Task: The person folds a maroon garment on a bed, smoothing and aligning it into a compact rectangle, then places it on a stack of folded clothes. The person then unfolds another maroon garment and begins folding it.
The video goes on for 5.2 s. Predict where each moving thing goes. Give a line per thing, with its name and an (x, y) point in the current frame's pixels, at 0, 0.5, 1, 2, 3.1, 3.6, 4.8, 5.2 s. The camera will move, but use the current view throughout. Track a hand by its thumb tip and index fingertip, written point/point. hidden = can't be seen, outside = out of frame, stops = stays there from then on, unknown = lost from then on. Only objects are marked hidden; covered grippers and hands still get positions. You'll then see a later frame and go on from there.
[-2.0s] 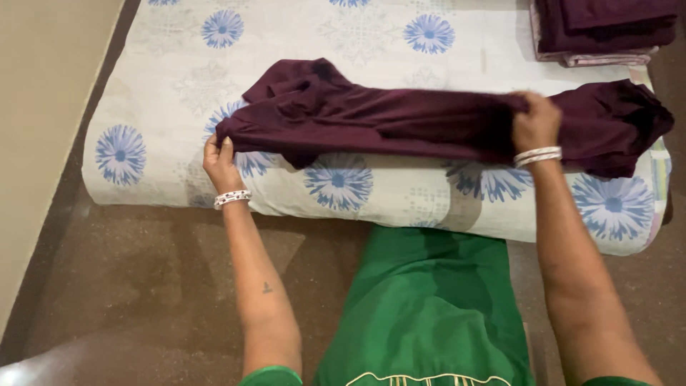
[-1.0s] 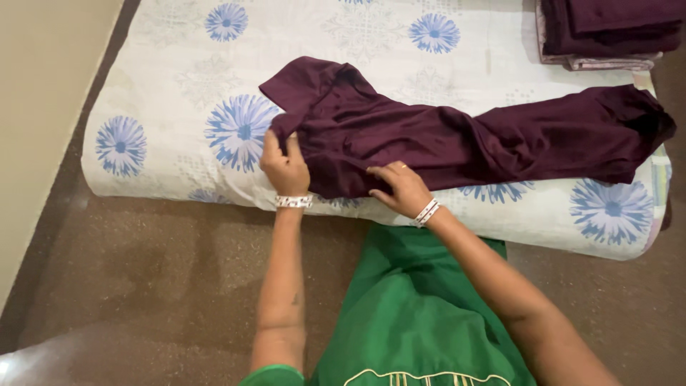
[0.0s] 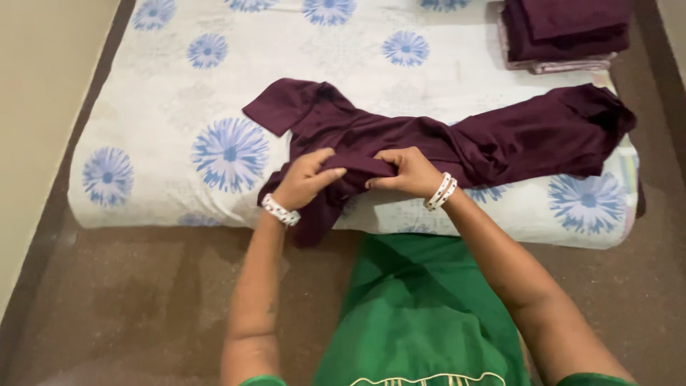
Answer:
maroon sleeved tunic: (429, 145) (359, 134) (385, 106) (398, 148) outside (352, 73) (333, 97) (331, 104)
left hand: (341, 173)/(341, 166) (171, 38)/(163, 48) (207, 72)/(190, 71) (325, 161)/(314, 149) (174, 21)/(158, 5) (221, 156)/(229, 149) (416, 168)/(412, 141) (414, 164)/(413, 146)
right hand: (369, 186)/(369, 175) (513, 157)/(497, 144) (610, 98)/(628, 89) (486, 156)/(490, 152) outside (503, 126)/(491, 117) (489, 170)/(478, 149) (506, 136)/(527, 128)

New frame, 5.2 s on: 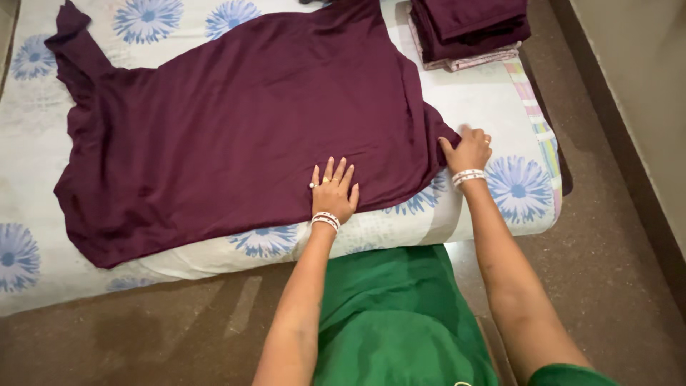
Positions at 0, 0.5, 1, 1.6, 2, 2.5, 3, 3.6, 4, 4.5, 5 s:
maroon sleeved tunic: (257, 134) (261, 135) (266, 136) (268, 131) (272, 138) (270, 143) (267, 145) (268, 128) (274, 130) (278, 143) (276, 136)
stack of folded maroon and pink clothes: (469, 27) (469, 27) (469, 27) (469, 27) (469, 27) (469, 27) (469, 27) outside stops
left hand: (355, 186)/(352, 168) (360, 187)/(352, 166) (372, 210)/(365, 179) (272, 205)/(273, 190) (269, 226)/(270, 207) (355, 178)/(339, 150) (357, 164)/(347, 144) stops
right hand: (444, 142)/(463, 130) (442, 130)/(444, 126) (475, 162)/(484, 163) (492, 137)/(494, 139) (508, 158)/(515, 159) (432, 152)/(450, 126) (476, 69)/(474, 78) (474, 14)/(490, 26) (415, 40)/(424, 32) (381, 39)/(387, 31) (394, 32)/(418, 9)

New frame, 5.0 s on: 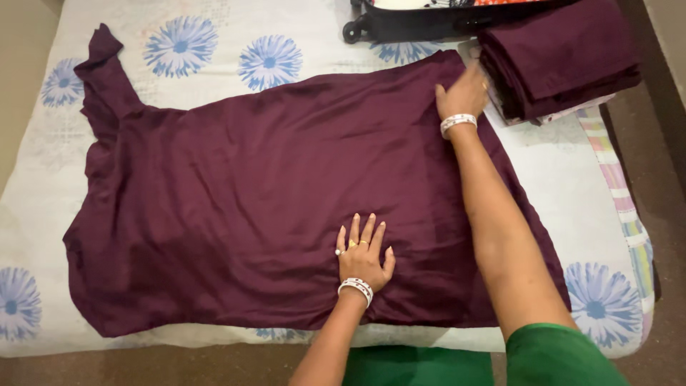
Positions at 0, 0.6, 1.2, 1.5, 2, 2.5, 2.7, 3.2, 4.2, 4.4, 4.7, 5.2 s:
maroon sleeved tunic: (300, 204) (292, 207) (299, 210) (299, 204) (298, 199) (292, 203) (290, 210) (282, 214) (299, 201) (300, 198) (301, 201) (317, 203)
left hand: (388, 249)/(381, 223) (390, 251)/(382, 226) (390, 250)/(383, 225) (388, 248)/(381, 223) (389, 247)/(382, 223) (385, 244)/(378, 219) (384, 243)/(377, 219) (389, 247)/(374, 219) (445, 316)/(445, 273) (447, 327)/(454, 284) (362, 268)/(348, 236) (215, 271)/(187, 252)
right hand: (444, 87)/(475, 64) (388, 148)/(386, 118) (437, 76)/(437, 55) (384, 142)/(387, 107) (431, 103)/(448, 80) (397, 183)/(409, 158) (407, 220)/(413, 196) (504, 243)/(526, 234) (518, 257)/(534, 249) (546, 262)/(566, 248) (406, 257)/(422, 229) (264, 275)/(257, 245)

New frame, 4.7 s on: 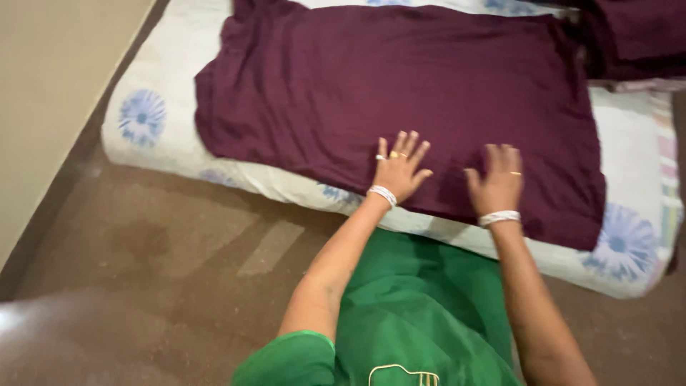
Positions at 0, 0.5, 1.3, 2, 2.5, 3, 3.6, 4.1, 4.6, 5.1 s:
maroon sleeved tunic: (397, 102) (405, 112) (405, 105) (411, 104) (406, 105) (407, 102) (409, 102) (401, 102) stops
left hand: (428, 174)/(424, 145) (305, 148)/(287, 127) (226, 103)/(218, 103) (118, 134)/(113, 149) (226, 103)/(220, 103) (175, 117)/(172, 129) (169, 121)/(179, 138) (221, 130)/(189, 125) (206, 102)/(185, 87) (261, 71)/(246, 56)
right hand: (471, 173)/(494, 149) (342, 162)/(343, 138) (309, 145)/(308, 124) (311, 145)/(310, 125) (311, 143)/(310, 123) (312, 144)/(311, 124) (313, 144)/(313, 124) (316, 145)/(315, 124) (312, 145)/(311, 125) (311, 144)/(310, 124)

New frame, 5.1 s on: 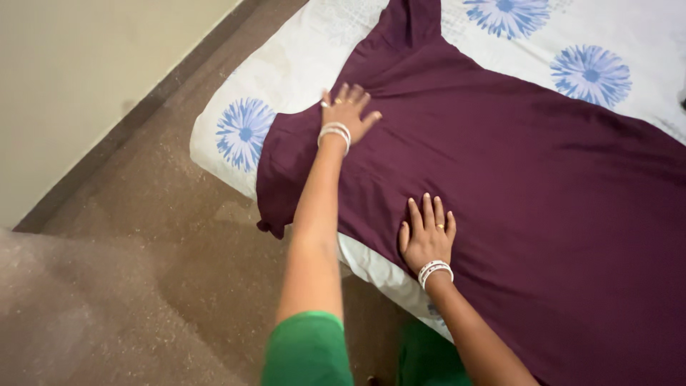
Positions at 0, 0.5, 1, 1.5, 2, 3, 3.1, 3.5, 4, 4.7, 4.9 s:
maroon sleeved tunic: (536, 220) (536, 217) (531, 232) (525, 237) (527, 239) (518, 227) (521, 232) (517, 222) (523, 220) (521, 214) (521, 210)
left hand: (378, 116)/(367, 91) (401, 183)/(386, 149) (354, 173)/(344, 149) (355, 184)/(350, 159) (350, 185)/(346, 160) (497, 292)/(495, 260) (495, 292)/(494, 259) (483, 277)/(472, 252) (479, 281)/(470, 255) (476, 277)/(482, 249) (476, 277)/(481, 249)
right hand: (405, 223)/(412, 199) (404, 221)/(411, 198) (403, 221)/(412, 198) (366, 221)/(390, 192) (573, 347)/(617, 338) outside outside (435, 250)/(434, 224) (440, 244)/(445, 211) (570, 301)/(601, 279) (623, 323)/(654, 307)

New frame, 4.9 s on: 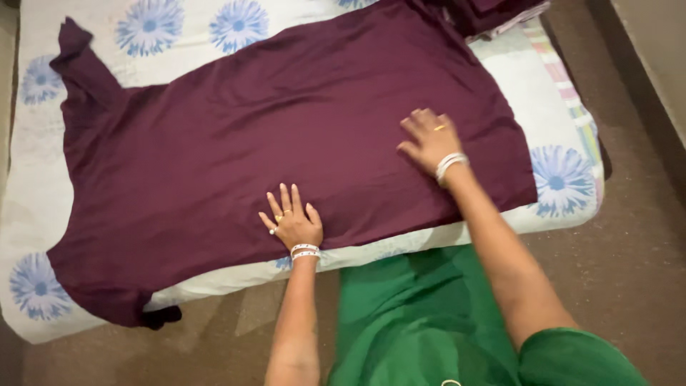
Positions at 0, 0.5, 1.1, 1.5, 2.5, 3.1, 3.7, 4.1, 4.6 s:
maroon sleeved tunic: (287, 139) (290, 149) (292, 160) (292, 156) (290, 121) (281, 114) (275, 117) (282, 115) (284, 115)
left hand: (309, 205)/(293, 186) (306, 206)/(290, 186) (314, 215)/(294, 196) (311, 253)/(309, 227) (236, 173)/(232, 167) (251, 155)/(238, 153) (292, 165)/(277, 145) stops
right hand: (404, 147)/(409, 122) (433, 174)/(443, 143) (462, 207)/(475, 174) (489, 218)/(488, 194) (509, 96)/(510, 91) (487, 68)/(497, 64) (460, 82)/(463, 71) (466, 64)/(477, 56) (469, 55)/(482, 50)

